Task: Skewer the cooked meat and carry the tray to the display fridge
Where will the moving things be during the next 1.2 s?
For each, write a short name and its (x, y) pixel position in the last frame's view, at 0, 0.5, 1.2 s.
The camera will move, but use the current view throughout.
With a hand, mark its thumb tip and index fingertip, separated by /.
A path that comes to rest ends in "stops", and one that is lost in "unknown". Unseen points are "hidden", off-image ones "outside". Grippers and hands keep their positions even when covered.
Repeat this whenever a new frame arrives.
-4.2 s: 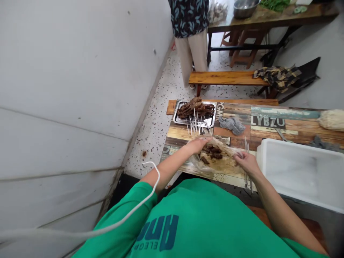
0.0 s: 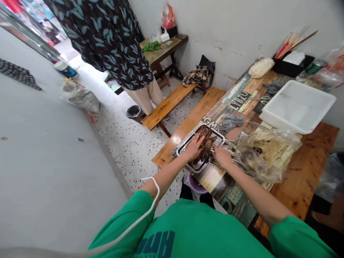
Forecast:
bunch of skewered cooked meat: (204, 143) (201, 144) (207, 135)
left hand: (203, 149)/(206, 137) (187, 136)/(185, 131) (209, 158)/(207, 159)
right hand: (213, 153)/(214, 152) (216, 145)/(216, 148) (229, 137)/(226, 140)

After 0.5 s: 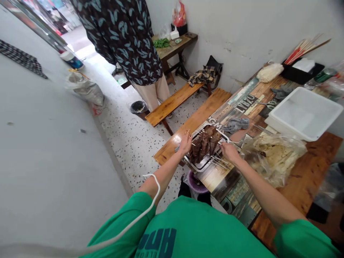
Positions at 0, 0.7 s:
bunch of skewered cooked meat: (205, 143) (212, 135)
left hand: (191, 135)/(190, 129) (212, 158)/(210, 159)
right hand: (220, 146)/(220, 149) (234, 139)/(230, 141)

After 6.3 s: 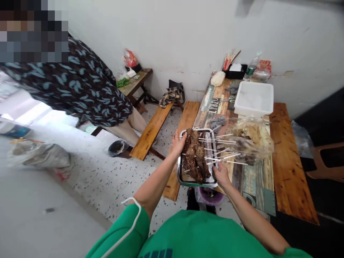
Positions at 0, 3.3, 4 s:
rectangular metal tray: (197, 158) (2, 103) outside
bunch of skewered cooked meat: (195, 156) outside outside
left hand: (186, 133)/(177, 130) outside outside
right hand: (213, 166)/(211, 164) (7, 98)/(11, 100) (4, 85)/(8, 87)

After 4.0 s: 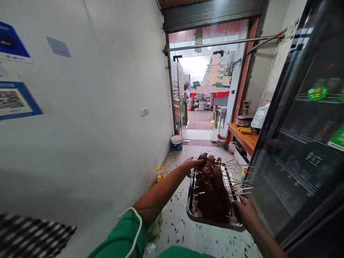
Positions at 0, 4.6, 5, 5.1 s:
rectangular metal tray: (214, 195) (201, 101) stops
bunch of skewered cooked meat: (211, 188) (201, 100) stops
left hand: (206, 160)/(194, 156) (201, 99)/(200, 99) stops
right hand: (233, 201)/(231, 202) (203, 101)/(203, 101) stops

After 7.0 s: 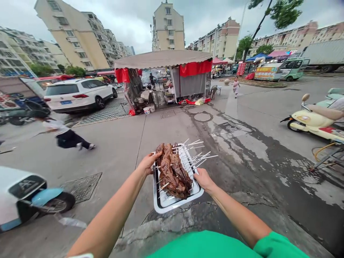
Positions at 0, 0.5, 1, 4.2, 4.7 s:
rectangular metal tray: (176, 178) (174, 142) (180, 125) (159, 88) (157, 86)
bunch of skewered cooked meat: (173, 171) (172, 140) (179, 123) (158, 88) (157, 86)
left hand: (163, 153)/(160, 154) (168, 128)/(164, 128) (176, 116)/(174, 117) (156, 85)/(157, 86) (155, 84)/(155, 84)

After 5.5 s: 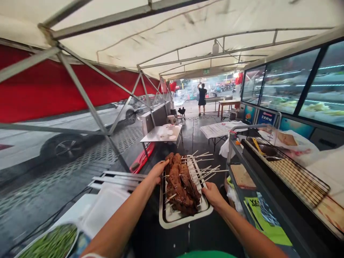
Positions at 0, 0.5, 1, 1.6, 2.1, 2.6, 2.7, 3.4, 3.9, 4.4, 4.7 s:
rectangular metal tray: (184, 191) (189, 135) (193, 120) (196, 111) (198, 106) (200, 104) (200, 103) (206, 102) (210, 101) (212, 101) (213, 101)
bunch of skewered cooked meat: (181, 184) (188, 133) (192, 118) (196, 110) (198, 105) (200, 103) (200, 103) (206, 101) (210, 101) (212, 101) (214, 101)
left hand: (172, 159)/(171, 162) (184, 122)/(184, 124) (189, 112)/(188, 113) (194, 105)/(194, 106) (198, 101)/(197, 102) (200, 99)/(199, 100) (200, 99)/(200, 99) (204, 97)/(205, 99) (208, 96)/(210, 98) (211, 96)/(212, 98) (212, 97)/(213, 99)
right hand: (204, 191)/(202, 192) (198, 136)/(197, 137) (200, 120)/(199, 120) (201, 112)/(200, 112) (202, 108)/(202, 108) (203, 105)/(203, 105) (203, 104)/(203, 105) (208, 102)/(208, 103) (211, 102)/(211, 103) (214, 102)/(214, 103) (215, 102)/(215, 103)

